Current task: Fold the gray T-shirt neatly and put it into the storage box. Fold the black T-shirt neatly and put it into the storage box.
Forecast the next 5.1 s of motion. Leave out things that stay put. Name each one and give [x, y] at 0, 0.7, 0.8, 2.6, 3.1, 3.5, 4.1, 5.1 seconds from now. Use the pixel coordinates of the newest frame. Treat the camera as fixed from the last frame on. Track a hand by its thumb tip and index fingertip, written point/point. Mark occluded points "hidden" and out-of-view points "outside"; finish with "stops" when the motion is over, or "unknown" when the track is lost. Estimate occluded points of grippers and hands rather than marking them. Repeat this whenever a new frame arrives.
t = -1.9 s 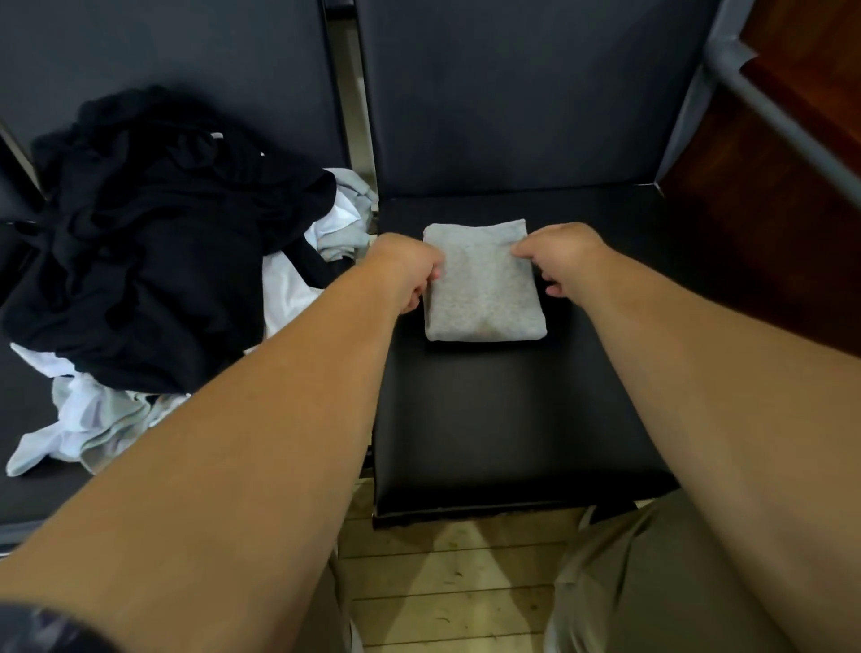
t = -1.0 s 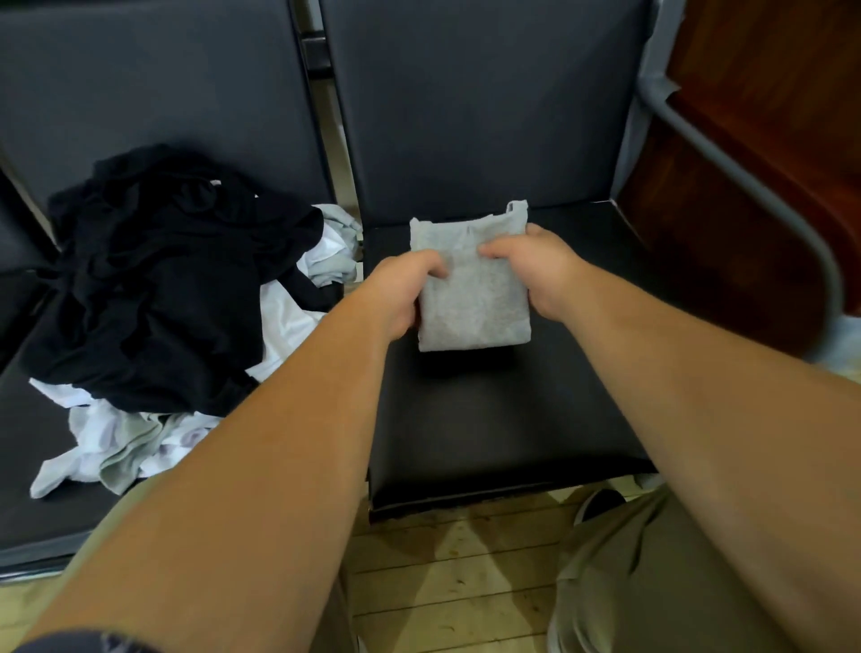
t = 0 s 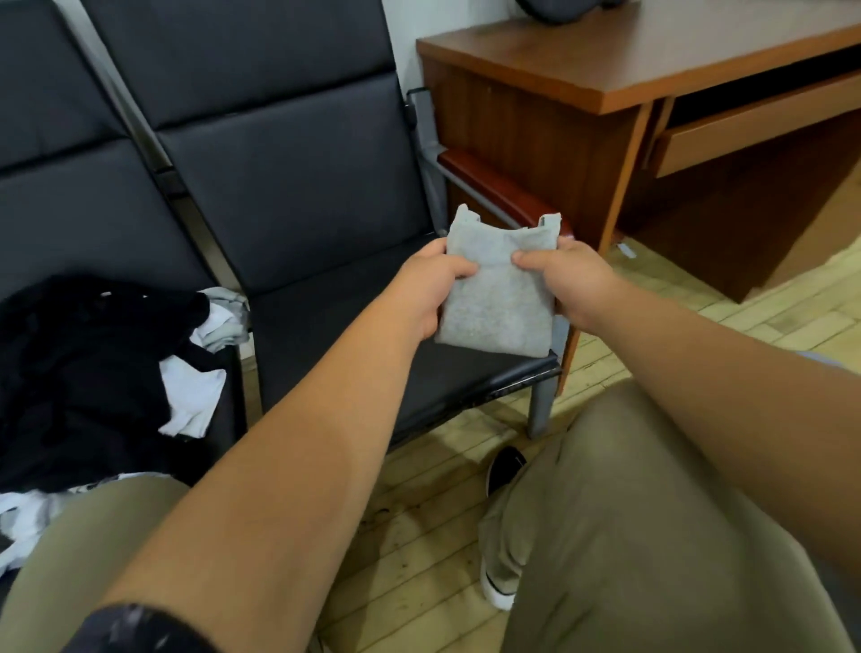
folded gray T-shirt: [498, 288] [812, 310] [837, 330] [802, 491] hidden hidden hidden hidden
black T-shirt: [74, 404] [74, 404] [74, 404] [74, 404] [74, 404] [74, 404] [106, 383] [124, 381]
left hand: [475, 274]/[478, 249] [776, 285]/[778, 263] [797, 307]/[797, 289] [630, 294]/[620, 298] [329, 286]/[331, 289] [169, 339]/[182, 344] [89, 368]/[69, 339] [95, 368]/[95, 349]
right hand: [510, 257]/[514, 247] [822, 284]/[828, 276] [852, 307]/[860, 300] [686, 296]/[679, 293] [360, 278]/[358, 282] [200, 328]/[204, 330] [186, 358]/[200, 361] [126, 332]/[136, 341]

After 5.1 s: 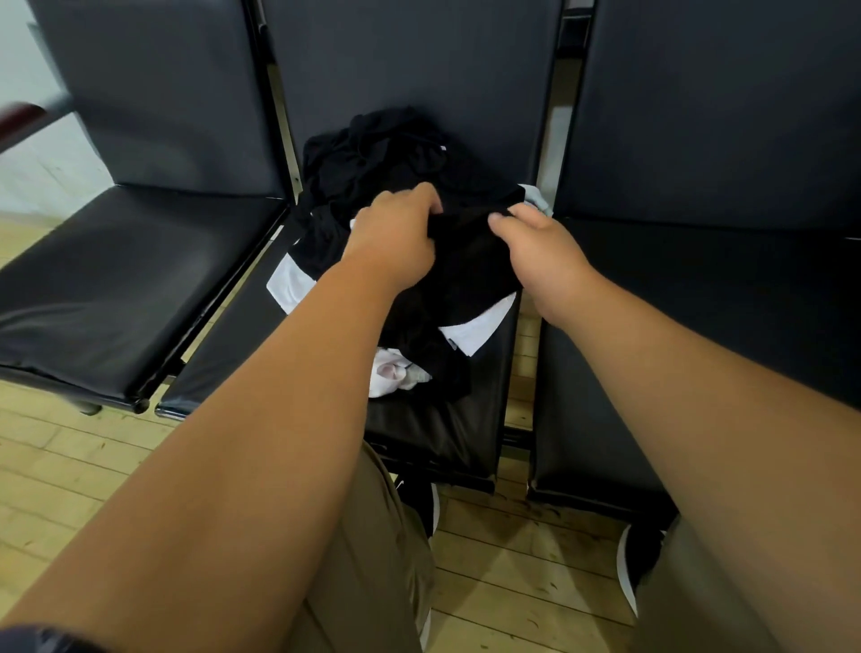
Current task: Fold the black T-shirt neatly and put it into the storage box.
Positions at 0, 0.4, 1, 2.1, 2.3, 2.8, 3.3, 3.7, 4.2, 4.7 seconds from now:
black T-shirt: [451, 269] [482, 273] [480, 268] [725, 215] outside hidden hidden hidden outside outside
left hand: [427, 238]/[434, 216] [448, 200]/[424, 215] [460, 155]/[445, 193] [582, 69]/[533, 126] outside/[624, 50] outside unknown
right hand: [486, 216]/[480, 228] [546, 192]/[526, 204] [525, 202]/[520, 207] [859, 98]/[840, 144] outside unknown

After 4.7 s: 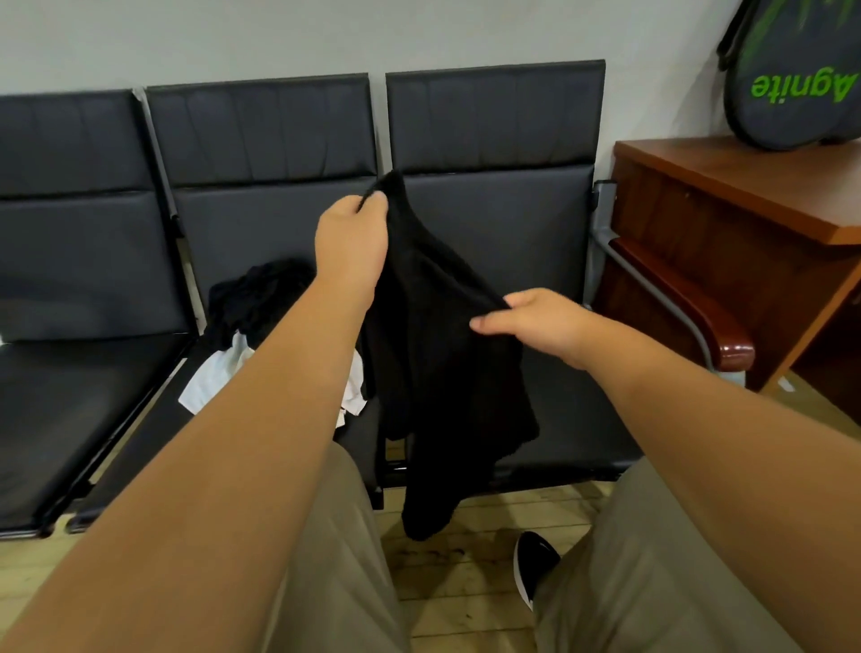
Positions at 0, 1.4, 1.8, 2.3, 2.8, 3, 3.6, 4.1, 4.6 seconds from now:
black T-shirt: [448, 364] [458, 402] [462, 416] [458, 396] [468, 417] [466, 414] [457, 348] [515, 322] [516, 398]
left hand: [383, 193]/[377, 230] [428, 332]/[423, 315] [470, 329]/[468, 325] [420, 276]/[423, 294] [488, 351]/[473, 349] [453, 321]/[450, 330] [412, 225]/[401, 242] [424, 134]/[432, 149] [409, 263]/[415, 260]
right hand: [467, 326]/[474, 322] [486, 330]/[487, 304] [458, 334]/[491, 309] [488, 325]/[484, 337] [478, 341]/[477, 342] [472, 344]/[480, 344] [534, 298]/[531, 297] [643, 141]/[632, 140] [657, 244]/[632, 247]

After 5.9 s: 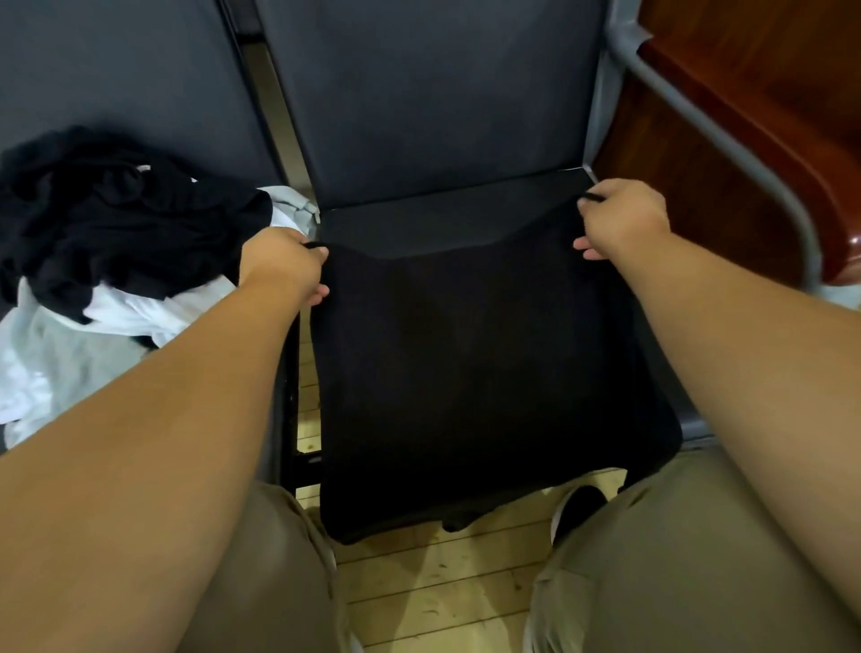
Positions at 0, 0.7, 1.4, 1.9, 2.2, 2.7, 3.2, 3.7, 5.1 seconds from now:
black T-shirt: [478, 377] [493, 387] [498, 360] [497, 355] [499, 356] [505, 353] [505, 353] [506, 346] [480, 348]
left hand: [323, 248]/[312, 244] [470, 347]/[427, 285] [463, 281]/[422, 234] [501, 300]/[494, 259] [602, 377]/[589, 315] [606, 380]/[591, 314] [605, 383]/[589, 317] [579, 329]/[546, 286] [425, 263]/[381, 227]
right hand: [587, 199]/[583, 193] [530, 302]/[575, 261] [520, 243]/[553, 208] [588, 251]/[580, 219] [602, 323]/[645, 285] [653, 329]/[664, 335] [683, 350]/[692, 333] [591, 264]/[614, 218] [491, 255]/[525, 213]

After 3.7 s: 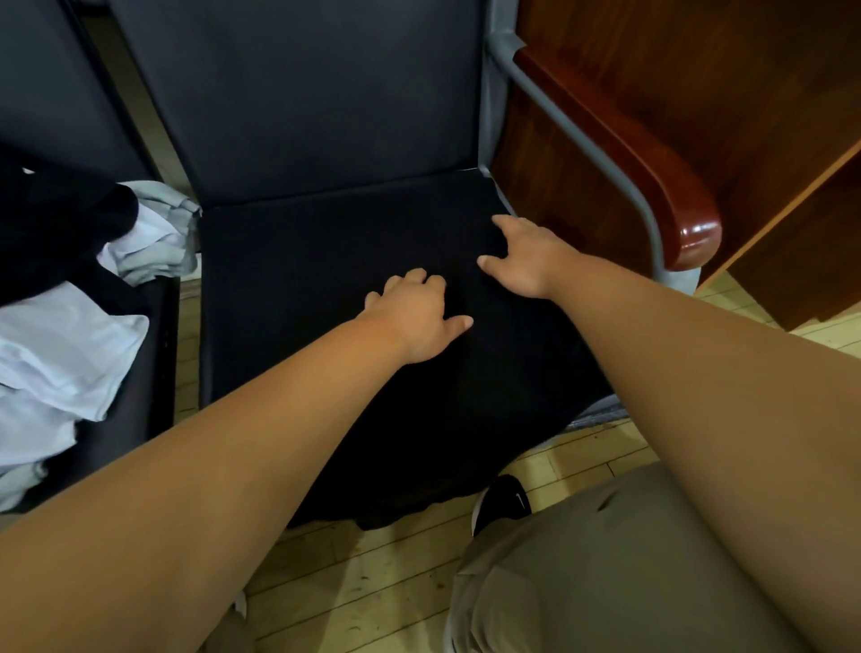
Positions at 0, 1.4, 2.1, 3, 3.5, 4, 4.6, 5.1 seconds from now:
black T-shirt: [404, 343] [381, 348] [375, 350] [401, 351] [398, 352] [404, 382] [419, 423] [413, 410]
left hand: [469, 322]/[440, 282] [318, 262]/[270, 226] [362, 334]/[341, 300] [393, 525]/[348, 510] [378, 530]/[350, 497] [384, 598]/[391, 566] [432, 569]/[415, 563] [309, 348]/[307, 358]
right hand: [479, 259]/[500, 215] [387, 253]/[421, 211] [436, 286]/[444, 298] [497, 483]/[519, 458] [488, 491]/[510, 459] [508, 523]/[525, 494] [532, 487]/[547, 465] [523, 292]/[550, 318]

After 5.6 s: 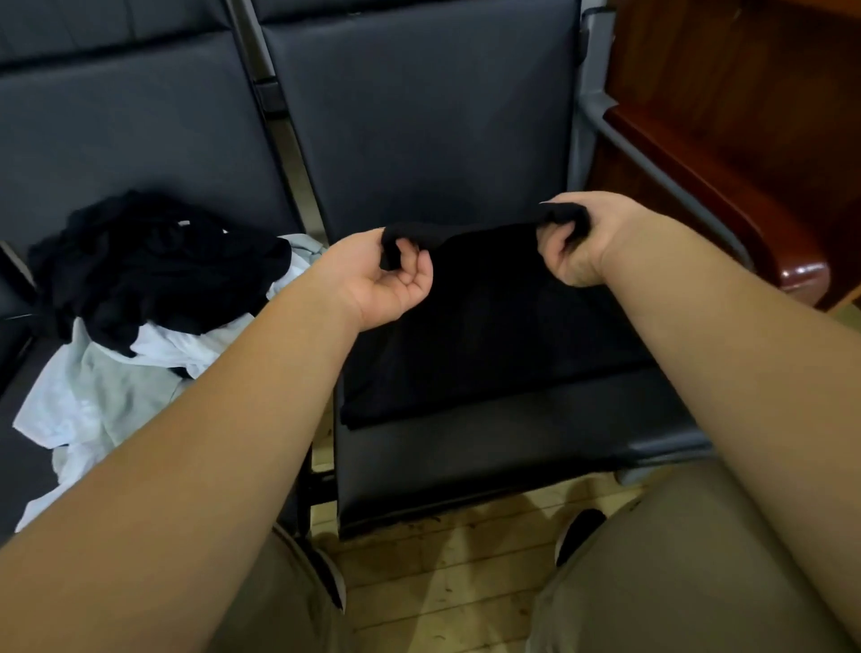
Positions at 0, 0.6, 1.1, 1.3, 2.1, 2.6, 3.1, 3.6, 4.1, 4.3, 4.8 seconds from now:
black T-shirt: [491, 323] [470, 306] stops
left hand: [413, 232]/[417, 232] [397, 248]/[398, 245] [466, 279]/[477, 269] [522, 317]/[536, 309] [525, 324]/[522, 308] [372, 368]/[350, 377] [381, 376]/[357, 364] [366, 358]/[347, 351] [357, 358]/[332, 353] [350, 361]/[335, 355] [354, 359]/[344, 358]
right hand: [537, 211]/[561, 214] [513, 217]/[507, 228] [516, 252]/[513, 256] [551, 273]/[560, 278] [592, 291]/[607, 262] [437, 344]/[448, 333] [437, 345]/[452, 330] [437, 325]/[444, 317] [398, 281]/[402, 295] [358, 279]/[362, 290] [338, 276]/[346, 261]

